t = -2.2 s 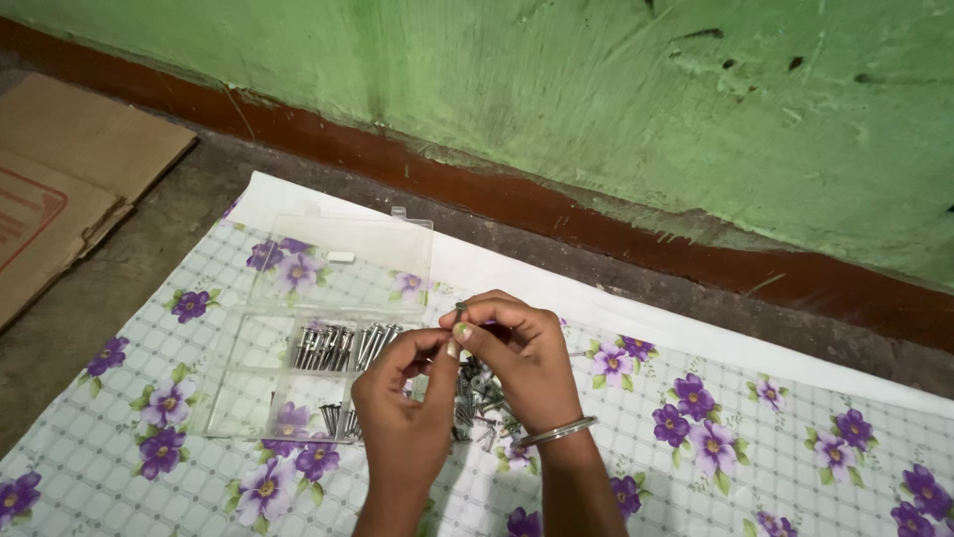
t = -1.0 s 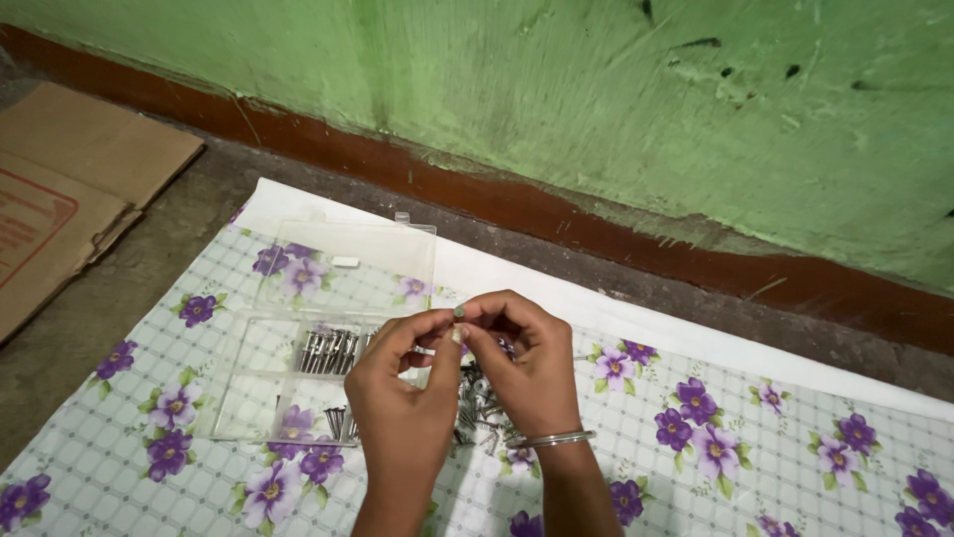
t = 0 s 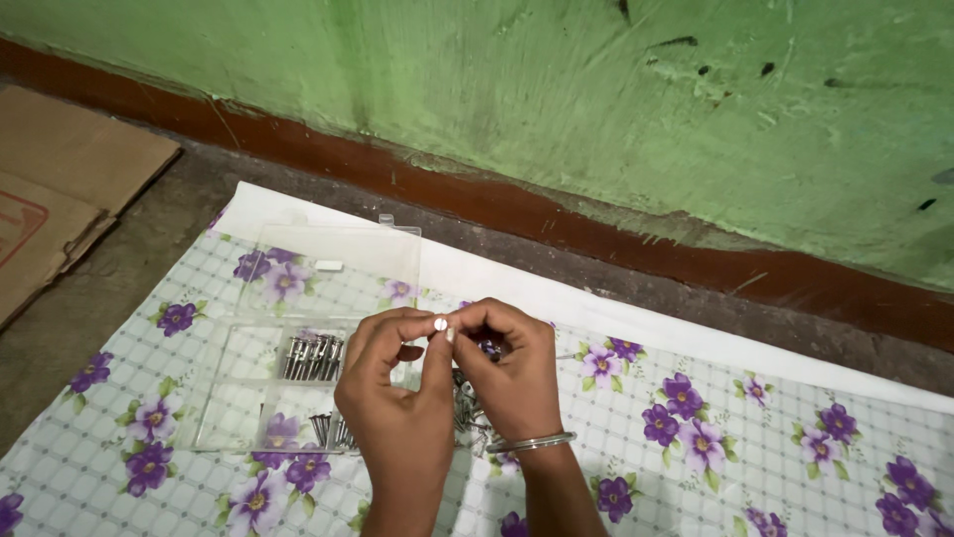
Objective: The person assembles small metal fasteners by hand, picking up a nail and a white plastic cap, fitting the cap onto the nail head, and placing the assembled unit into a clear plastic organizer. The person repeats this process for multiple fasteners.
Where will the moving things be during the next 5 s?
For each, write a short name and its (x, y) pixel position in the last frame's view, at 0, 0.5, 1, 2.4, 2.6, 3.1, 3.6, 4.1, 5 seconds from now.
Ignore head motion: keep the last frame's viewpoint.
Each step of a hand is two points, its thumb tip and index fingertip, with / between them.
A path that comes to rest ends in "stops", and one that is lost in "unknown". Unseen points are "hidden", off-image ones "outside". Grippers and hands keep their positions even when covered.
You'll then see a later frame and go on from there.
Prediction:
small metal screw: (441, 324) (444, 330) (443, 335) (428, 321) (429, 319) (422, 327) (404, 327) (278, 400) hidden
left hand: (440, 337)/(438, 324) (442, 341)/(440, 325) (438, 345)/(437, 329) (410, 337)/(419, 322) (409, 338)/(419, 320) (421, 338)/(418, 323) (401, 340)/(397, 328) (281, 404)/(276, 396) (292, 436)/(283, 439)
right hand: (452, 331)/(445, 328) (451, 330)/(446, 330) (449, 331)/(450, 335) (446, 323)/(442, 308) (448, 321)/(444, 307) (433, 332)/(429, 320) (419, 338)/(413, 328) (325, 433)/(275, 396) (340, 468)/(307, 432)

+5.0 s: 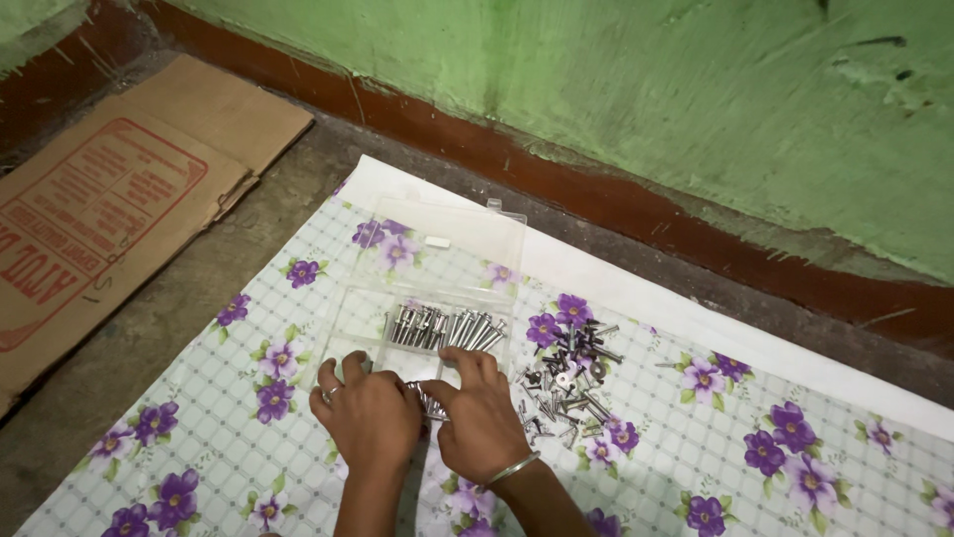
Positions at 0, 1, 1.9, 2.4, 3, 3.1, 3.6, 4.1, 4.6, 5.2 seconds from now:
small metal screw: hidden hidden hidden hidden (611, 335) (608, 324) (570, 318) (569, 320) (570, 312) (560, 320)
left hand: (409, 391)/(400, 392) (578, 389)/(582, 374) (607, 347)/(605, 322) (604, 346)/(602, 336) (604, 350)/(604, 345) (604, 341)/(602, 339) (566, 334)/(566, 322) (567, 331)/(566, 323) (571, 330)/(565, 327) (566, 333)/(558, 325)
right hand: (454, 429)/(425, 389) (619, 369)/(600, 367) (624, 350)/(627, 316) (623, 345)/(618, 339) (619, 340)/(609, 321) (619, 336)/(607, 312) (579, 323)/(580, 316) (565, 326)/(579, 326) (577, 322)/(576, 318) (561, 328)/(570, 324)

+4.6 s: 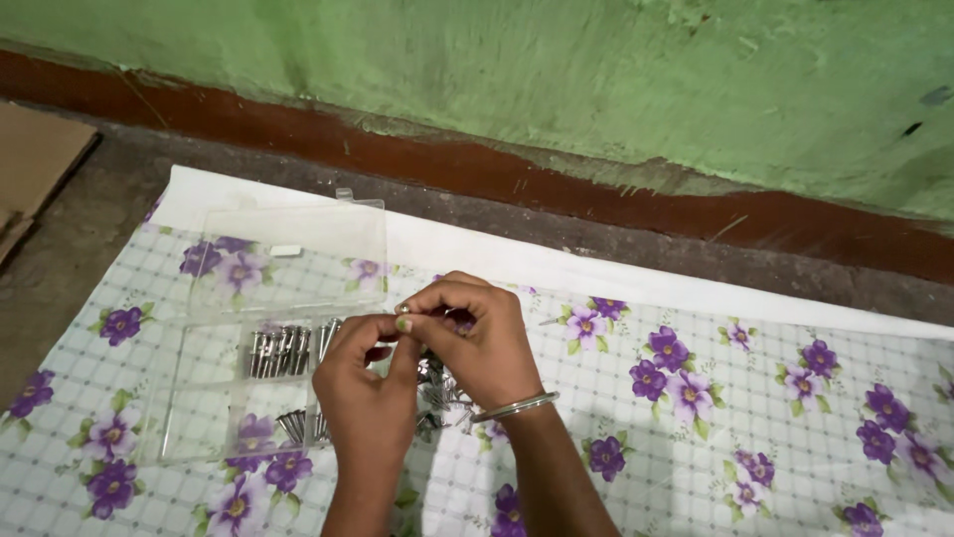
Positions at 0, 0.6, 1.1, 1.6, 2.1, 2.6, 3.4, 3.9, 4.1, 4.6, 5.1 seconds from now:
small metal screw: (404, 313) (393, 326) (397, 326) (388, 333) (398, 326) (408, 305) (410, 301) (404, 310) stops
left hand: (411, 332)/(406, 330) (404, 338)/(394, 332) (395, 343)/(390, 335) (394, 336)/(384, 340) (394, 340)/(390, 334) (400, 334)/(396, 326) (408, 335)/(421, 331) (408, 343)/(412, 330) (401, 336)/(402, 326) (404, 343)/(400, 336) (393, 343)/(396, 334)
right hand: (412, 323)/(410, 318) (394, 335)/(403, 328) (396, 335)/(404, 328) (393, 340)/(385, 331) (395, 336)/(406, 326) (410, 312)/(407, 288) (413, 310)/(407, 286) (408, 317)/(405, 303) (405, 319)/(406, 305) (397, 317)/(403, 304) (399, 317)/(395, 299)

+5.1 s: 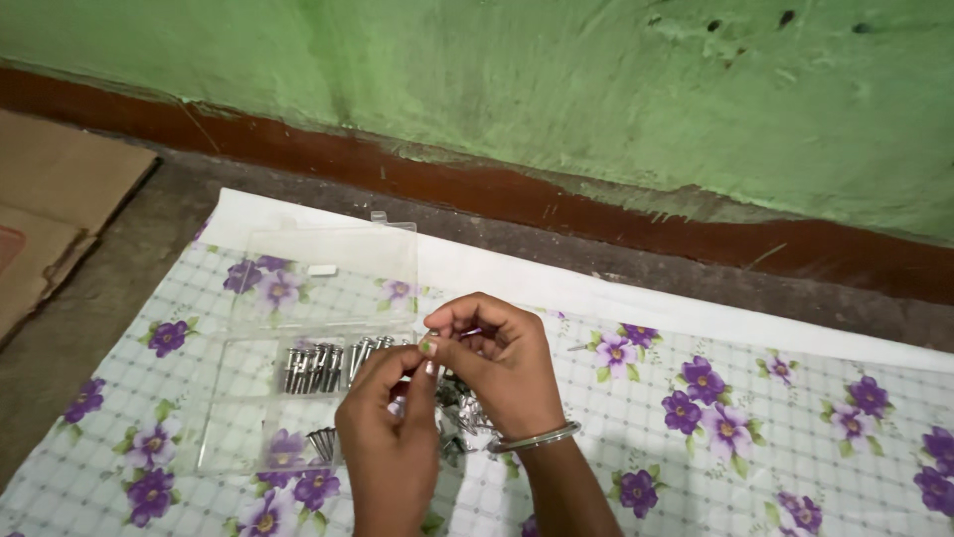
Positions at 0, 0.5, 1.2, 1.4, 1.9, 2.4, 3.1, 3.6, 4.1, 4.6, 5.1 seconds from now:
small metal screw: (432, 339) (430, 340) (427, 337) (427, 337) (419, 345) (356, 410) (287, 446) hidden hidden hidden hidden
small silver screw: (577, 348) (577, 348) (577, 348) (577, 348) (577, 348) (577, 348) (577, 348) (577, 348) (577, 348) (562, 350) (545, 353)
left hand: (426, 371)/(429, 362) (431, 369)/(432, 356) (430, 369)/(429, 359) (427, 368)/(423, 356) (414, 385)/(412, 370) (313, 446)/(313, 428) (283, 454)/(288, 438) (273, 475)/(276, 431) (293, 452)/(289, 404) (473, 421)/(473, 401) (532, 399)/(538, 381)
right hand: (433, 345)/(430, 327) (432, 347)/(426, 328) (429, 346)/(424, 325) (430, 346)/(428, 331) (421, 352)/(420, 334) (357, 414)/(359, 406) (295, 449)/(295, 440) (285, 446)/(287, 444) (354, 411)/(341, 404) (522, 372)/(512, 361) (576, 363)/(584, 332)

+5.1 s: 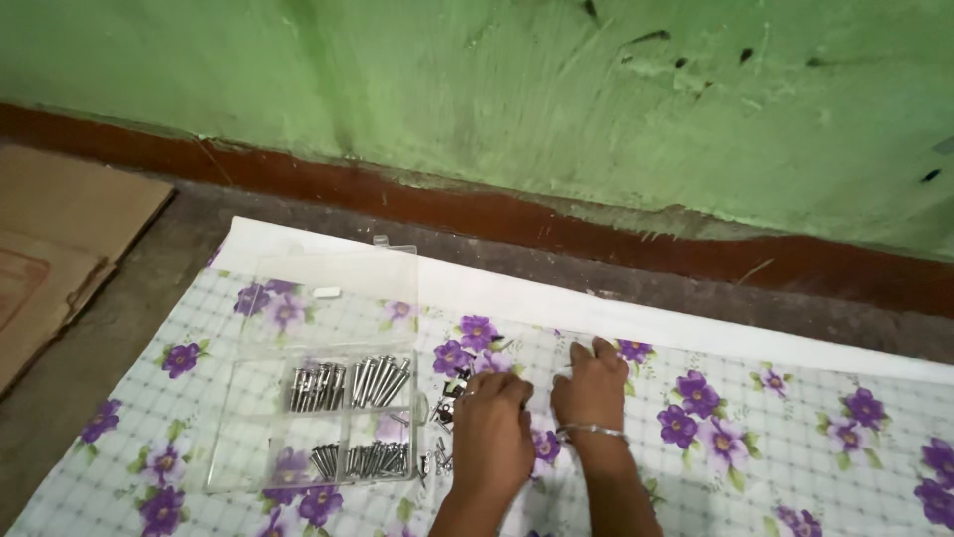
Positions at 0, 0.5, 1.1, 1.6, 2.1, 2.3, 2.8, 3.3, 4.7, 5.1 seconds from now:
small silver screw: (537, 371) (519, 372) (462, 366) (449, 368) (438, 367) (437, 371) (430, 376) (419, 384) (407, 391) (403, 388)
left hand: (521, 414)/(527, 397) (499, 403)/(502, 374) (458, 385)/(456, 368) (440, 379)/(441, 371) (434, 381)/(433, 373) (431, 383)/(429, 375) (428, 400)/(427, 381) (418, 401)/(414, 389) (405, 416)/(398, 410) (398, 411)/(393, 406)
right hand: (568, 379)/(575, 349) (537, 366)/(528, 362) (468, 377)/(457, 350) (451, 377)/(440, 359) (443, 371)/(437, 361) (441, 372)/(440, 367) (431, 382)/(434, 375) (419, 389)/(420, 385) (405, 398)/(407, 394) (402, 394)/(403, 390)

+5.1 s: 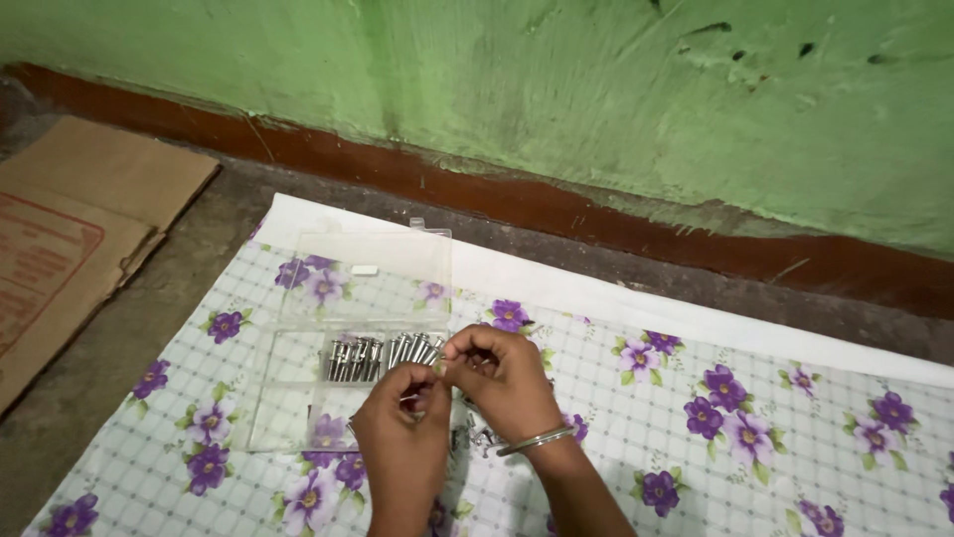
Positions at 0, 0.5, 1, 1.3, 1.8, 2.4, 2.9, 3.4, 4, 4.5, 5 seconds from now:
small silver screw: (443, 362) (432, 363) (427, 371) (390, 398) (322, 429) hidden hidden hidden hidden hidden hidden
left hand: (440, 383)/(435, 378) (437, 379)/(431, 378) (410, 401)/(411, 384) (337, 431)/(345, 410) (311, 454)/(322, 430) (315, 445)/(325, 430) (453, 414)/(452, 400) (465, 417)/(471, 397) (468, 408)/(469, 384) (468, 411)/(473, 392) (475, 394)/(471, 382)
right hand: (445, 367)/(446, 364) (441, 367)/(434, 356) (430, 377)/(428, 362) (396, 399)/(390, 392) (329, 430)/(326, 422) (336, 416)/(333, 415) (496, 394)/(486, 383) (508, 401)/(494, 407) (486, 398)/(490, 402) (489, 408)/(494, 406) (491, 374)/(493, 377)

